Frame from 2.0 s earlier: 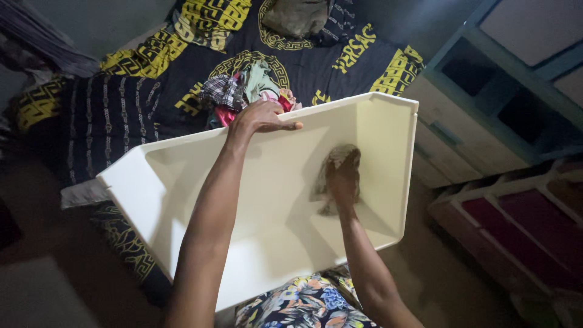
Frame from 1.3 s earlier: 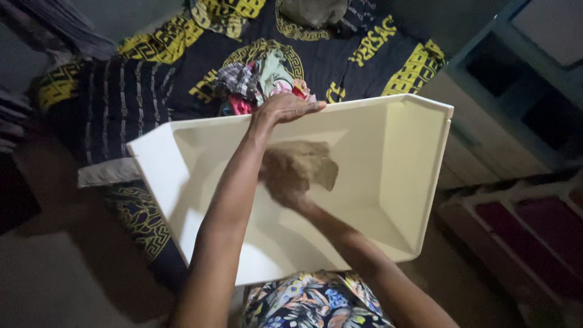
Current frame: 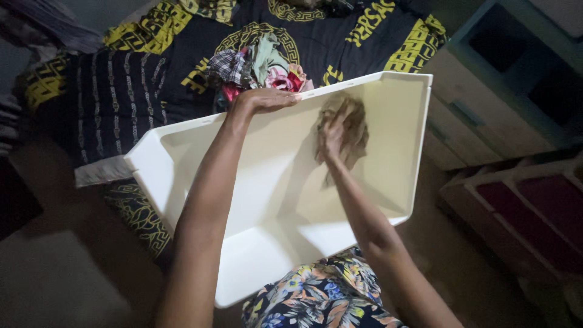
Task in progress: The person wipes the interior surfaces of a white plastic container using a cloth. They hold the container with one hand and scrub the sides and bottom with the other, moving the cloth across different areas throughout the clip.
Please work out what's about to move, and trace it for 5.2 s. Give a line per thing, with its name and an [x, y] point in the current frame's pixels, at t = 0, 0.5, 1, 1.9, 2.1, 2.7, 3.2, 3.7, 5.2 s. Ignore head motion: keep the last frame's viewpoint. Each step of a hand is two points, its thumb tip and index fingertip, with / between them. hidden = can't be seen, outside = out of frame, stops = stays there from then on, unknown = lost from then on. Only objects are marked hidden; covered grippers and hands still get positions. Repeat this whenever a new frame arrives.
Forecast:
white plastic container: [287, 178] [280, 185] [266, 187] [268, 186] [275, 184] [266, 181] [263, 183] [272, 184] [284, 181]
beige cleaning cloth: [344, 130] [275, 156] [297, 158] [291, 172] [269, 178] [324, 115] [330, 162] [274, 147] [290, 181]
left hand: [296, 101]/[296, 97] [283, 105]/[281, 102] [260, 106]/[260, 104] [268, 104]/[265, 102] [271, 106]/[270, 101] [272, 104]/[270, 99] [263, 106]/[263, 102] [267, 103]/[268, 100] [289, 101]/[290, 98]
right hand: [325, 113]/[346, 99] [240, 168]/[238, 145] [260, 162]/[275, 140] [257, 188]/[266, 168] [236, 199]/[228, 182] [302, 105]/[317, 83] [315, 157]/[336, 142] [244, 156]/[239, 135] [280, 195]/[272, 181]

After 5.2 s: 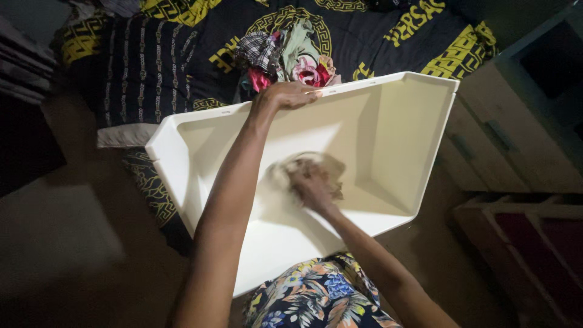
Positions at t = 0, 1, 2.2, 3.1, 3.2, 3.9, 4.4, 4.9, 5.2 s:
white plastic container: [301, 175] [285, 177] [286, 177] [297, 175] [296, 179] [306, 173] [303, 170] stops
beige cleaning cloth: [306, 176] [352, 110] [348, 140] [303, 127] [341, 119] [262, 150] [268, 188] [276, 201] [300, 192]
left hand: [318, 94]/[319, 91] [305, 97]/[300, 88] [301, 96]/[298, 87] [309, 92]/[293, 100] [310, 91]/[290, 100] [311, 96]/[308, 94] [305, 92]/[301, 89] [309, 91]/[302, 84] [305, 93]/[299, 83]
right hand: [295, 188]/[288, 173] [340, 99]/[355, 78] [340, 123]/[354, 117] [272, 138]/[272, 119] [315, 109]/[335, 95] [213, 167]/[214, 158] [220, 206]/[214, 187] [243, 236]/[234, 231] [267, 227]/[265, 221]

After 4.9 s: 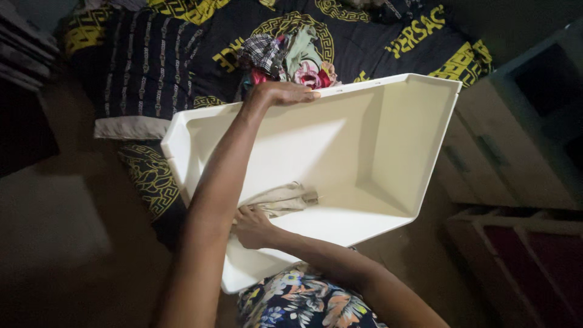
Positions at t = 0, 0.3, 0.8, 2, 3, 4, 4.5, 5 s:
white plastic container: [308, 173] [305, 171] [302, 174] [310, 172] [316, 177] [302, 183] [298, 182] [294, 183]
beige cleaning cloth: [275, 202] [299, 196] [346, 173] [269, 150] [280, 203] [302, 146] [349, 128] [346, 138]
left hand: [317, 96]/[310, 89] [313, 98]/[307, 88] [311, 97]/[306, 88] [318, 94]/[312, 91] [327, 99]/[323, 99] [308, 102]/[307, 97] [308, 100]/[306, 98] [305, 102]/[300, 96]
right hand: [240, 235]/[232, 229] [265, 227]/[263, 221] [319, 177]/[321, 171] [215, 165]/[211, 150] [248, 238]/[235, 231] [273, 157]/[276, 151] [329, 117]/[343, 97] [350, 119]/[363, 101]

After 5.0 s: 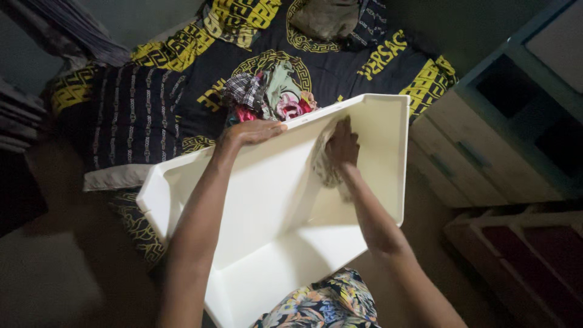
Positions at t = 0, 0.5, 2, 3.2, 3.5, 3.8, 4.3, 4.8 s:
white plastic container: [284, 208] [277, 209] [284, 203] [279, 201] [279, 198] [283, 196] [288, 203] [288, 201]
beige cleaning cloth: [330, 157] [331, 194] [294, 188] [332, 195] [293, 214] [282, 224] [335, 203] [258, 244]
left hand: [284, 129]/[280, 123] [276, 127]/[271, 121] [284, 128]/[283, 127] [288, 128]/[284, 120] [289, 123]/[281, 117] [288, 125]/[286, 116] [304, 128]/[297, 120] [302, 125]/[297, 122]
right hand: [331, 138]/[341, 120] [332, 188]/[340, 182] [257, 213]/[263, 185] [326, 192]/[355, 182] [294, 209]/[313, 203] [296, 213]/[307, 197] [327, 205]/[352, 190] [261, 259]/[272, 238]

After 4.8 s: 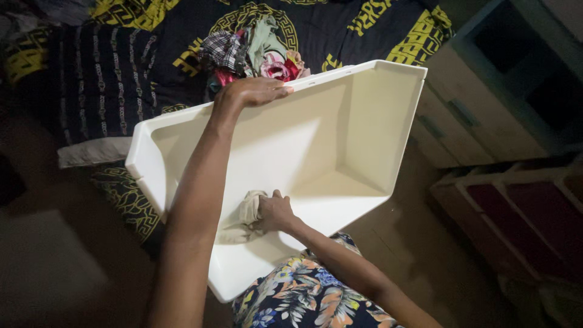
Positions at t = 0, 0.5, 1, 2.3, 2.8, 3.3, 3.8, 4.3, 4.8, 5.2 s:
white plastic container: [278, 170] [280, 169] [277, 169] [276, 160] [275, 160] [279, 156] [286, 153] [291, 144] [321, 146] [321, 148]
beige cleaning cloth: [250, 215] [323, 176] [256, 205] [338, 154] [260, 211] [358, 168] [267, 203] [387, 196] [278, 199] [282, 195]
left hand: [290, 90]/[285, 88] [286, 91]/[282, 91] [282, 91]/[278, 86] [279, 85]/[276, 79] [276, 85]/[273, 77] [285, 81]/[284, 75] [286, 77]/[285, 73] [290, 71]/[283, 63] [312, 83]/[303, 70] [313, 87]/[304, 76]
right hand: [253, 229]/[263, 208] [318, 177]/[327, 162] [247, 220]/[257, 205] [334, 168]/[342, 143] [253, 232]/[248, 212] [340, 190]/[342, 178] [262, 227]/[248, 212] [370, 218]/[360, 200] [231, 216]/[220, 199] [253, 227]/[250, 207]

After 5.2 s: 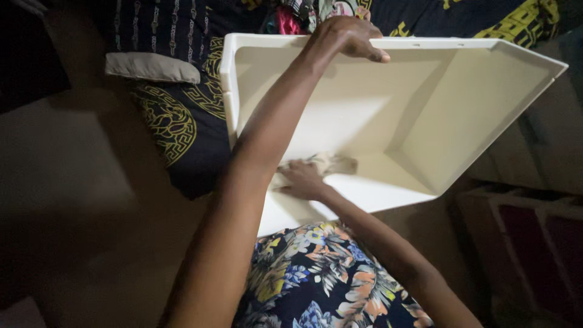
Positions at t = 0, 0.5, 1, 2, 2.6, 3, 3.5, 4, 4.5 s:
white plastic container: [372, 129] [353, 133] [339, 132] [333, 130] [325, 128] [326, 124] [320, 125] [322, 135] [323, 136]
beige cleaning cloth: [314, 168] [441, 233] [320, 164] [428, 183] [388, 157] [401, 148] [391, 155] [381, 157] [339, 176]
left hand: [386, 60]/[376, 46] [391, 67]/[381, 49] [373, 64]/[364, 37] [378, 65]/[369, 36] [363, 63]/[353, 33] [362, 60]/[352, 34] [360, 62]/[351, 34] [354, 67]/[348, 39] [351, 64]/[344, 38]
right hand: [278, 192]/[279, 172] [414, 211]/[419, 210] [291, 193]/[286, 175] [450, 173]/[441, 163] [382, 152]/[394, 136] [416, 130]/[424, 127] [371, 149]/[389, 136] [371, 140]/[383, 141] [295, 166]/[301, 155]

